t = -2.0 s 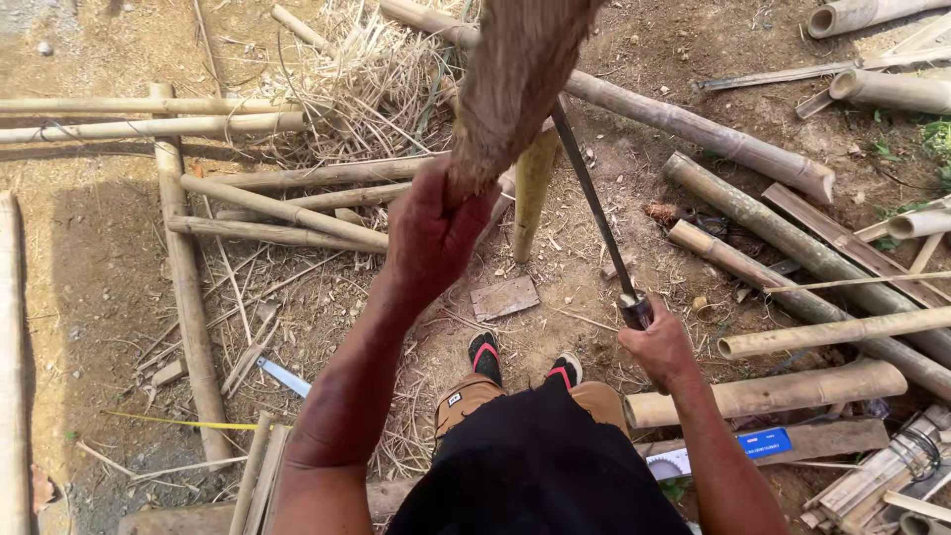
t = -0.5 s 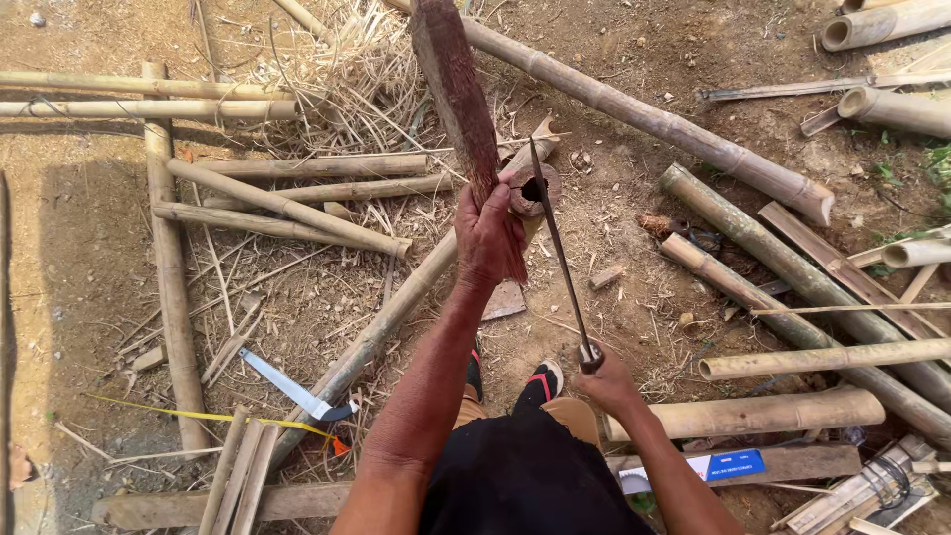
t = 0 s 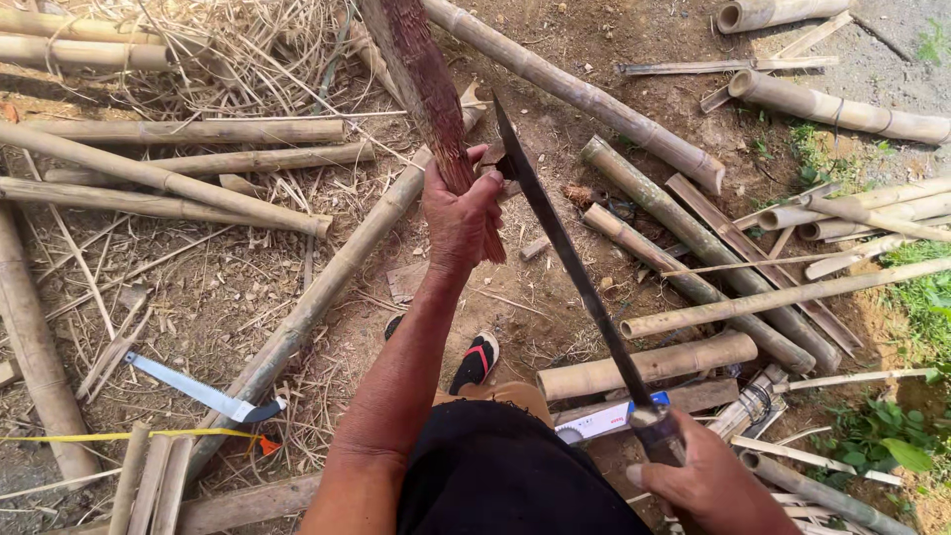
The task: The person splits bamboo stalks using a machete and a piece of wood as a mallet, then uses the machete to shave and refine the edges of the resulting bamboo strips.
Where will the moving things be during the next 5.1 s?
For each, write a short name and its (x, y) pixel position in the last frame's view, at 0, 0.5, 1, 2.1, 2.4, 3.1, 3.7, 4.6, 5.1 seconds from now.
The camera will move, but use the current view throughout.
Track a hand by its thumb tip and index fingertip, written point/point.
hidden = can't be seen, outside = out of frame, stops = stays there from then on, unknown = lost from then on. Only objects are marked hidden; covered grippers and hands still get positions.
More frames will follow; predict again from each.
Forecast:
machete: (587, 290) (588, 301) (579, 297) (585, 300) (588, 314) (551, 281) (519, 257) (531, 249) (528, 248)
brown wooden club: (426, 92) (432, 96) (446, 102) (414, 115) (537, 175) (498, 116) (495, 111) (510, 129) (477, 162)
yellowish bamboo stalk: (498, 175) (496, 159) (499, 158) (463, 109) stops
left hand: (494, 174)/(475, 148) (483, 153)/(464, 134) (491, 147)/(474, 127) (459, 223)/(459, 216) (496, 253)/(476, 231) (469, 211)/(460, 214) (469, 194)/(456, 197) (469, 212)/(463, 221) (450, 220)/(450, 213)
right hand: (634, 473)/(638, 428) (627, 469)/(634, 437) (626, 462)/(630, 430) (636, 444)/(643, 407) (629, 426)/(631, 388) (589, 382)/(592, 365) (563, 358)/(559, 340) (558, 326)/(572, 321) (560, 315)/(561, 296)

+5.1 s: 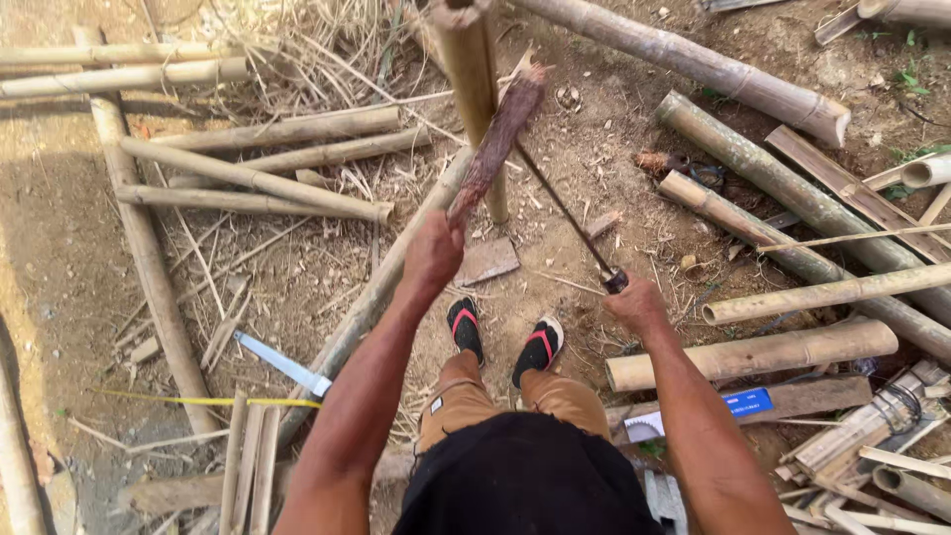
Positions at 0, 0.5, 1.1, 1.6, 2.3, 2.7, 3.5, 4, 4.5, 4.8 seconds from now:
machete: (572, 223) (576, 200) (582, 188) (569, 208) (551, 227) (555, 232) (566, 199) (573, 227) (564, 209) (572, 207)
brown wooden club: (498, 141) (425, 63) (405, 72) (357, 41) (272, 17) (484, 128) (466, 86) (496, 173) (461, 85) (456, 66)
left hand: (469, 209)/(471, 200) (466, 144)/(459, 131) (462, 118)/(460, 122) (399, 64)/(409, 74) (367, 72)/(380, 78) (472, 182)/(462, 191) (463, 127)/(459, 138) (472, 227)/(455, 221) (461, 114)/(460, 122) (426, 71)/(433, 70)
right hand: (607, 297)/(609, 276) (602, 284)/(610, 279) (622, 285)/(633, 282) (611, 293)/(622, 294) (588, 295)/(598, 293) (587, 293)/(603, 285) (607, 280)/(615, 276) (620, 290)/(626, 282) (621, 294)/(629, 270) (617, 289)/(627, 268)

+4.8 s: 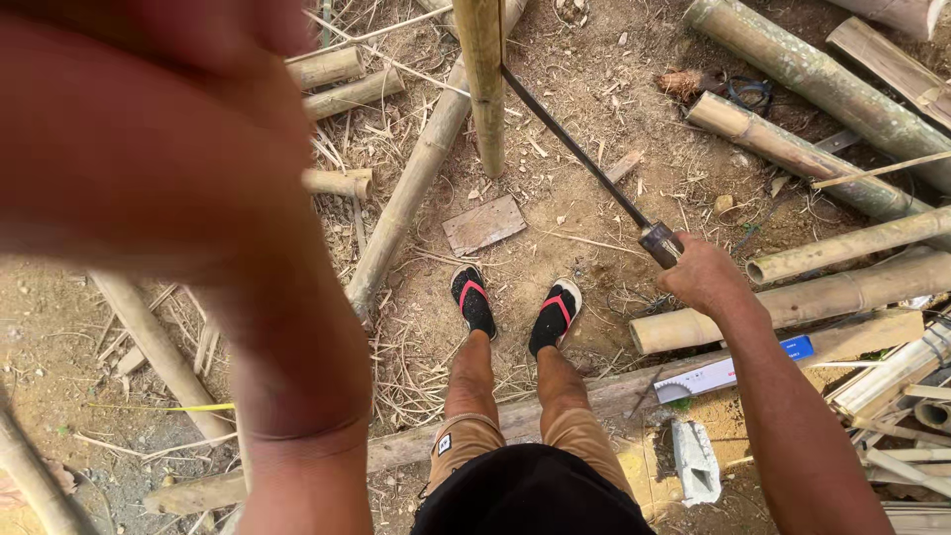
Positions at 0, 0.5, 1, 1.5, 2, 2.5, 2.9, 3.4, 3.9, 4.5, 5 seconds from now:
machete: (597, 172) (586, 178) (578, 197) (583, 184) (574, 180) (566, 195) (559, 198) (545, 228) (525, 235) (533, 254) (525, 252)
brown wooden club: (415, 53) (373, 9) (477, 90) (484, 93) (477, 88) (469, 82) (471, 131) (476, 159) (423, 272) (404, 263) (404, 263)
yellowish bamboo stalk: (480, 59) (480, 59) (480, 59) (480, 59) (480, 59) (480, 59) (480, 59) (480, 59) (480, 59) (480, 59) (298, 139)
left hand: (361, 97)/(373, 83) (408, 43)/(433, 46) (459, 176)/(453, 182) (467, 185)/(462, 191) (349, 71)/(376, 84) (463, 166)/(460, 170) (455, 200)/(443, 219) (461, 229)/(455, 243) (429, 335)/(429, 341) (261, 269)/(275, 265) (222, 127)/(133, 82)
right hand: (666, 283)/(675, 247) (655, 285)/(670, 239) (644, 289)/(654, 255) (642, 288)/(652, 251) (639, 290)/(646, 256) (637, 284)/(637, 259) (625, 287)/(628, 263) (595, 317)/(593, 301) (582, 324)/(583, 298) (595, 347)/(594, 319) (589, 348)/(585, 331)

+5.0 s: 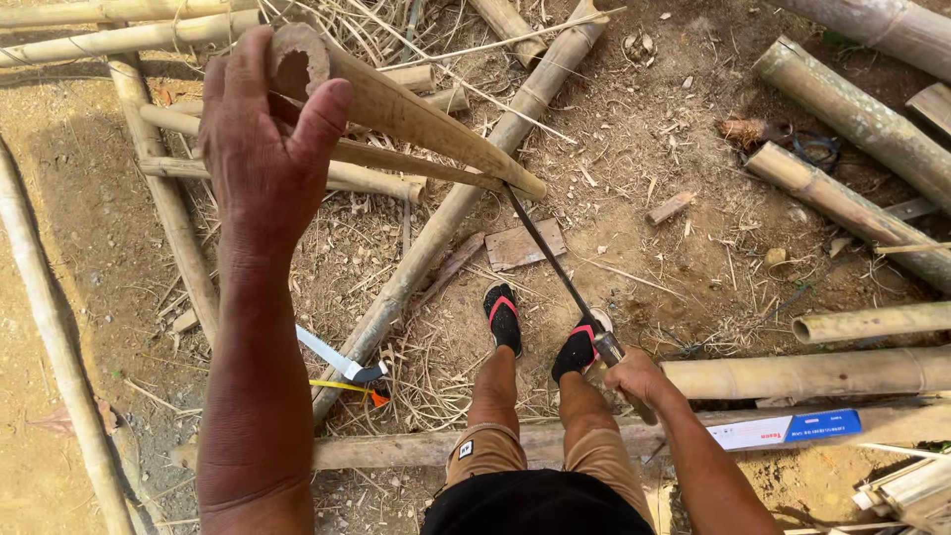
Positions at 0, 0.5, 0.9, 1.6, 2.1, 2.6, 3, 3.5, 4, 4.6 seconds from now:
machete: (562, 275) (580, 324) (748, 306) (662, 244) (773, 176) (799, 89) (718, 139) (785, 211) (784, 253) hidden
yellowish bamboo stalk: (409, 116) (414, 135) (522, 299) (582, 306) (594, 234) (622, 140) (600, 100) (623, 165) (628, 181) hidden
split bamboo strip: (394, 160) (394, 160) (457, 252) (534, 363) (478, 372) (472, 335) (435, 379) (322, 474) outside (254, 486)
left hand: (347, 98)/(284, 53) (372, 122)/(300, 52) (567, 367)/(490, 257) (545, 376)/(494, 303) (453, 481)/(437, 430) (427, 463)/(430, 457) outside/(398, 533) outside outside (458, 408)/(465, 410)
right hand: (607, 380)/(607, 364) (637, 431)/(632, 403) (691, 464)/(701, 453) (605, 368)/(639, 329) (675, 269)/(715, 232) (722, 134)/(757, 89) (671, 68)/(677, 72) (642, 135)/(645, 135) (711, 183)/(708, 182) unknown

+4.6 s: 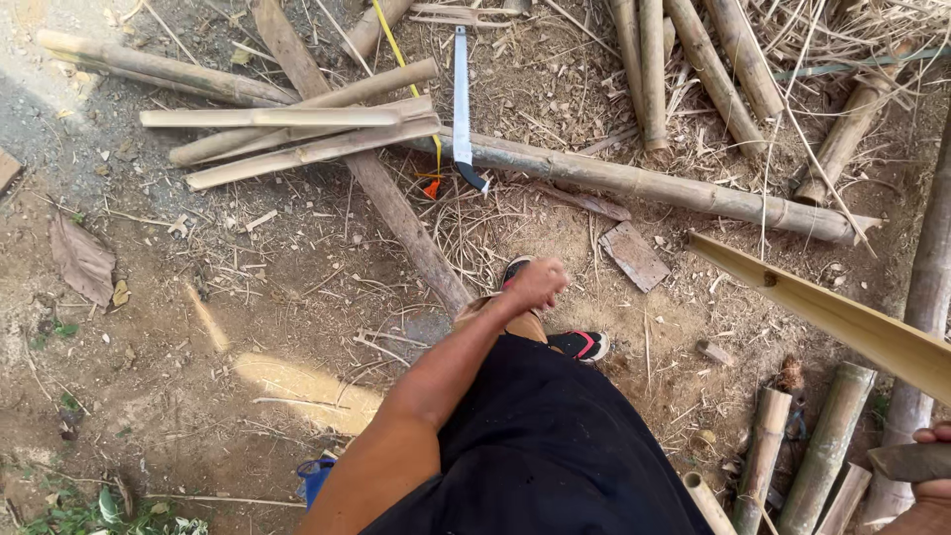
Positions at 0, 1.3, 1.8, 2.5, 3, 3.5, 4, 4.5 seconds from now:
machete: hidden (942, 351) outside outside outside outside outside outside
yellowish bamboo stalk: hidden (833, 346) (867, 367) outside (886, 362) (893, 363) (878, 338) (872, 365)
left hand: (564, 271)/(560, 277) (846, 426)/(846, 329) (816, 390)/(907, 370) (909, 463)/outside (861, 443)/(888, 366) (818, 442)/(796, 402) (828, 439)/(806, 397) (812, 486)/(798, 424)

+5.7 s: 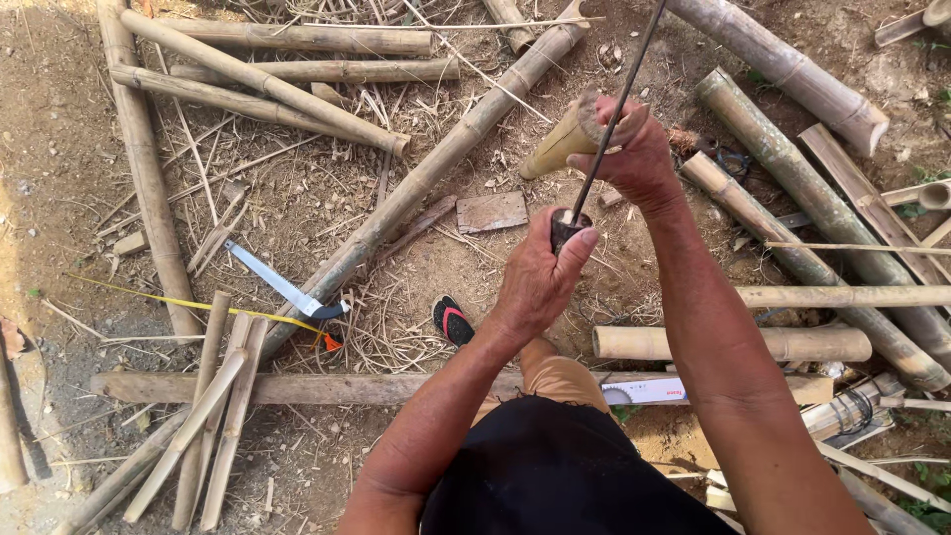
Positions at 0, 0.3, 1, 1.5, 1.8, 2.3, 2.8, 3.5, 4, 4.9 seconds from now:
machete: (612, 122) (636, 119) (722, 125) (658, 108) (641, 101) (645, 111) (683, 135) (650, 155) (636, 152) (565, 152)
yellowish bamboo stalk: (568, 140) (576, 136) (604, 144) (582, 140) (584, 132) (586, 132) (706, 73) (646, 163) (638, 163) (596, 172)
left hand: (589, 235)/(573, 223) (608, 233)/(593, 214) (645, 262)/(608, 213) (612, 245)/(598, 226) (603, 234)/(590, 218) (602, 237)/(590, 222) (618, 305)/(602, 238) (621, 294)/(587, 267) (606, 325)/(586, 292) (552, 296)/(532, 268)
right hand: (570, 167)/(598, 123) (585, 155)/(614, 103) (629, 173)/(643, 111) (593, 169)/(624, 123) (591, 159)/(620, 114) (589, 160)/(618, 115) (655, 126)/(706, 69) (670, 207)/(739, 157) (600, 205)/(597, 144) (624, 230)/(635, 215)

